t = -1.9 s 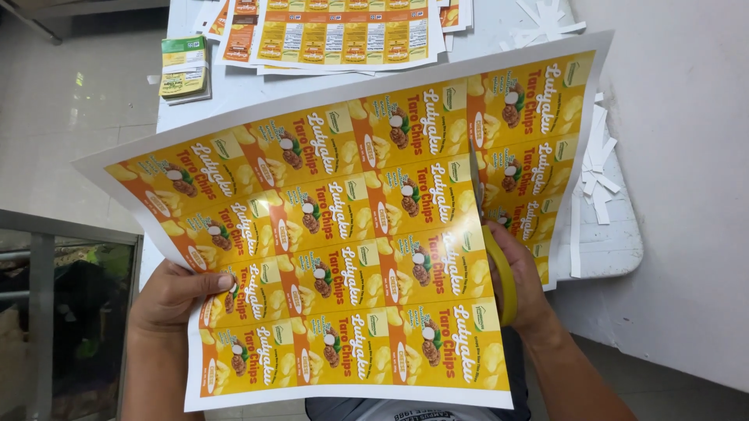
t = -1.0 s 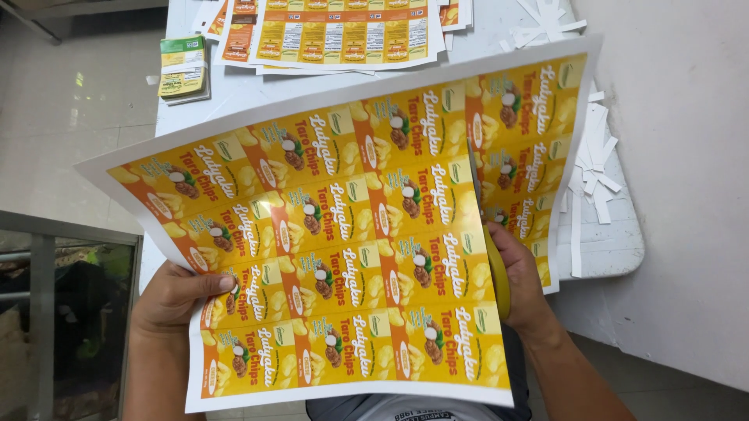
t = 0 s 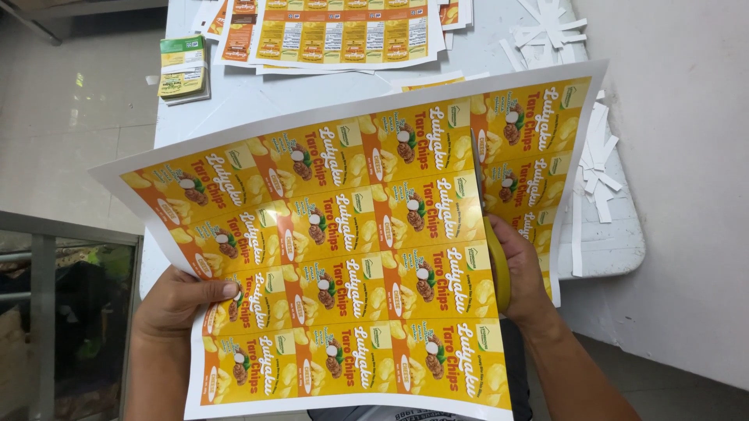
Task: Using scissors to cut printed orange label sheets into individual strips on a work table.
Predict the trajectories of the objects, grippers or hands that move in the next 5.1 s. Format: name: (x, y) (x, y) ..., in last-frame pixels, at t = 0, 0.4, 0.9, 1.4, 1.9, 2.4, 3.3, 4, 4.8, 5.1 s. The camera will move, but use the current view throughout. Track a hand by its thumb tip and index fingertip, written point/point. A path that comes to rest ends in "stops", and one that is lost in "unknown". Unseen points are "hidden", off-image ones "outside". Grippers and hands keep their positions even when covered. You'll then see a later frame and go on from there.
yellow-handled scissors: (489, 228) (524, 283) (523, 279) (523, 280) (526, 273) (523, 253) (542, 223) (474, 407) (447, 374) (450, 360)
large taro chips label sheet: (342, 255) (372, 297) (371, 301) (372, 299) (372, 301) (368, 300) (333, 269) (324, 168) (341, 173) (360, 187)
taro chips label strip: (529, 181) (569, 253) (567, 257) (567, 256) (567, 256) (556, 249) (474, 346) stops
left hand: (235, 288)/(246, 244) (273, 304)/(290, 267) (269, 307)/(287, 271) (270, 306)/(289, 270) (270, 308)/(289, 267) (269, 306)/(286, 261) (251, 294)/(263, 259) (223, 213)/(230, 179) (236, 204)/(240, 170) (245, 209)/(253, 175)
right hand: (468, 250)/(464, 221) (507, 300)/(495, 276) (493, 299)/(497, 270) (492, 301)/(494, 270) (516, 287)/(499, 265) (514, 267)/(496, 250) (550, 229)/(518, 213) outside/(453, 385) (447, 420)/(427, 354) (450, 406)/(432, 340)

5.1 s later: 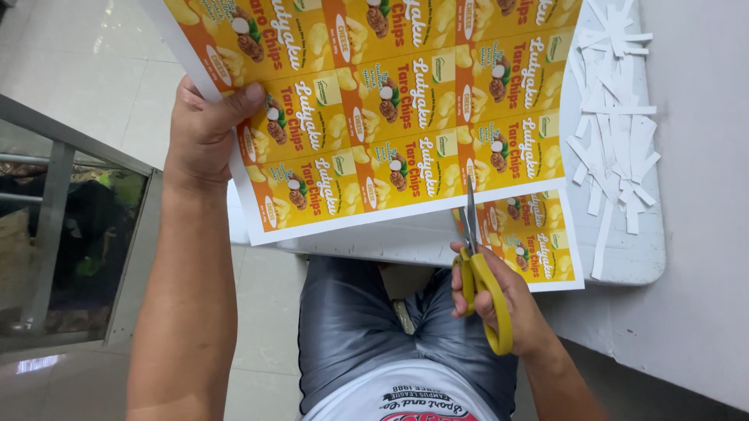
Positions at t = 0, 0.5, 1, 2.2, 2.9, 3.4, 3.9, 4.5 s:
yellow-handled scissors: (476, 260) (475, 256) (474, 256) (473, 259) (470, 260) (477, 240) stops
left hand: (259, 90)/(261, 50) (261, 97)/(263, 54) (258, 96)/(259, 55) (259, 98)/(263, 55) (270, 109)/(259, 56) (277, 119)/(267, 60) stops
right hand: (482, 298)/(452, 245) (481, 295)/(449, 242) (478, 294)/(449, 243) (465, 292)/(451, 249) (460, 294)/(447, 252) (474, 271)/(449, 238) (467, 272)/(453, 254) (466, 274)/(450, 242)

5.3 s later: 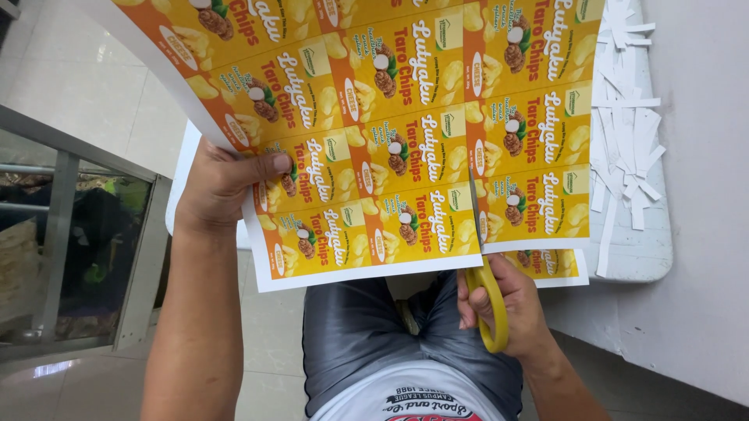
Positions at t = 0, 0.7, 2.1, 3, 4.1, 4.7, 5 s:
yellow-handled scissors: (482, 264) (482, 272) (485, 286) (490, 306) (497, 304) (496, 287) (497, 281)
large taro chips label sheet: (398, 115) (403, 122) (416, 164) (427, 205) (433, 204) stops
taro chips label strip: (532, 99) (537, 108) (534, 157) (543, 210) stops
left hand: (288, 165)/(280, 107) (296, 171)/(290, 119) (316, 200)/(321, 150) (339, 226)/(350, 178) (344, 230)/(353, 182) (342, 237)/(353, 191) (344, 232)/(355, 189)
right hand: (475, 295)/(459, 274) (466, 301)/(495, 293) (463, 315)/(462, 278) (478, 351)/(475, 298) (473, 343)/(478, 296) (487, 311)/(478, 277) (479, 313)/(476, 275)

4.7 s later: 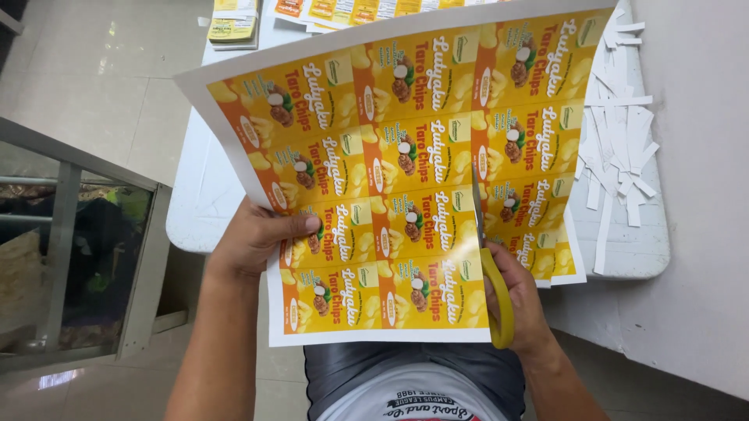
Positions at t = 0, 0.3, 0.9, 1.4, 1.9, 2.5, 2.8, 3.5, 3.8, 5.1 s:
yellow-handled scissors: (486, 254) (485, 248) (484, 248) (489, 230) (483, 225) (486, 213) (481, 207) (476, 202) (476, 191) (476, 177)
large taro chips label sheet: (410, 187) (412, 182) (409, 182) (415, 186) (412, 185) (415, 194) (408, 191) (403, 188) (403, 199) (398, 203)
left hand: (318, 224)/(323, 173) (319, 218)/(324, 171) (319, 218)/(323, 169) (321, 221)/(325, 177) (317, 221)/(322, 177) (334, 234)/(332, 178) (327, 233)/(325, 179) (326, 231)/(322, 175) (318, 238)/(319, 184) (316, 241)/(317, 187)
right hand: (480, 280)/(466, 247) (472, 282)/(463, 245) (461, 285)/(461, 244) (486, 258)/(465, 229) (466, 258)/(458, 227) (485, 234)/(463, 208) (480, 227)/(459, 200) (475, 229)/(455, 200) (474, 215)/(453, 193) (471, 202)/(449, 174)

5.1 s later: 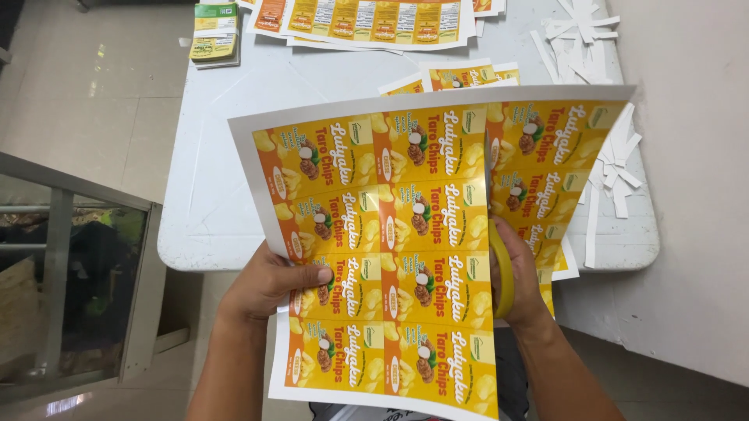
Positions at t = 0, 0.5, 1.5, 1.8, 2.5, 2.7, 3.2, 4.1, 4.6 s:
yellow-handled scissors: (494, 229) (495, 216) (499, 202) (497, 197) (482, 176) (474, 154) (495, 233) (485, 301) (429, 286)
large taro chips label sheet: (415, 248) (406, 246) (389, 255) (383, 255) (377, 245) (368, 232) (348, 183) (339, 92) (357, 101)
taro chips label strip: (541, 210) (543, 204) (541, 192) (528, 176) (507, 161) (441, 267) stops
left hand: (337, 278)/(342, 228) (335, 277)/(341, 229) (335, 282)/(341, 233) (335, 280)/(340, 233) (335, 269)/(339, 231) (329, 255)/(332, 221) (310, 220)/(296, 169) (264, 148)/(269, 131) (272, 146)/(278, 128)
right hand: (488, 253)/(469, 225) (490, 232)/(471, 206) (496, 221)/(475, 198) (491, 215)/(474, 191) (471, 185)/(456, 171) (467, 161)/(460, 169) (475, 268)/(479, 226) (493, 340)/(456, 286) (425, 316)/(406, 278)

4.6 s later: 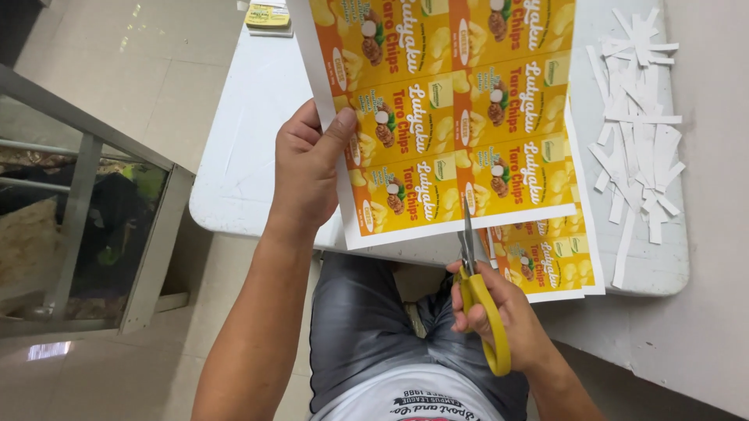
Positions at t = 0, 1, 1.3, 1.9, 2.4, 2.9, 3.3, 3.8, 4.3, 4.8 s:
large taro chips label sheet: (445, 82) (447, 90) (447, 91) (447, 90) (447, 91) (446, 90) (444, 89) (454, 104) (459, 111) (458, 112)
left hand: (352, 114)/(357, 98) (353, 121)/(357, 102) (352, 122)/(357, 102) (352, 121)/(356, 103) (350, 122)/(354, 104) (350, 122)/(354, 103) (351, 123)/(353, 103) (381, 154)/(366, 115) (385, 164)/(370, 132) (384, 163)/(369, 130)

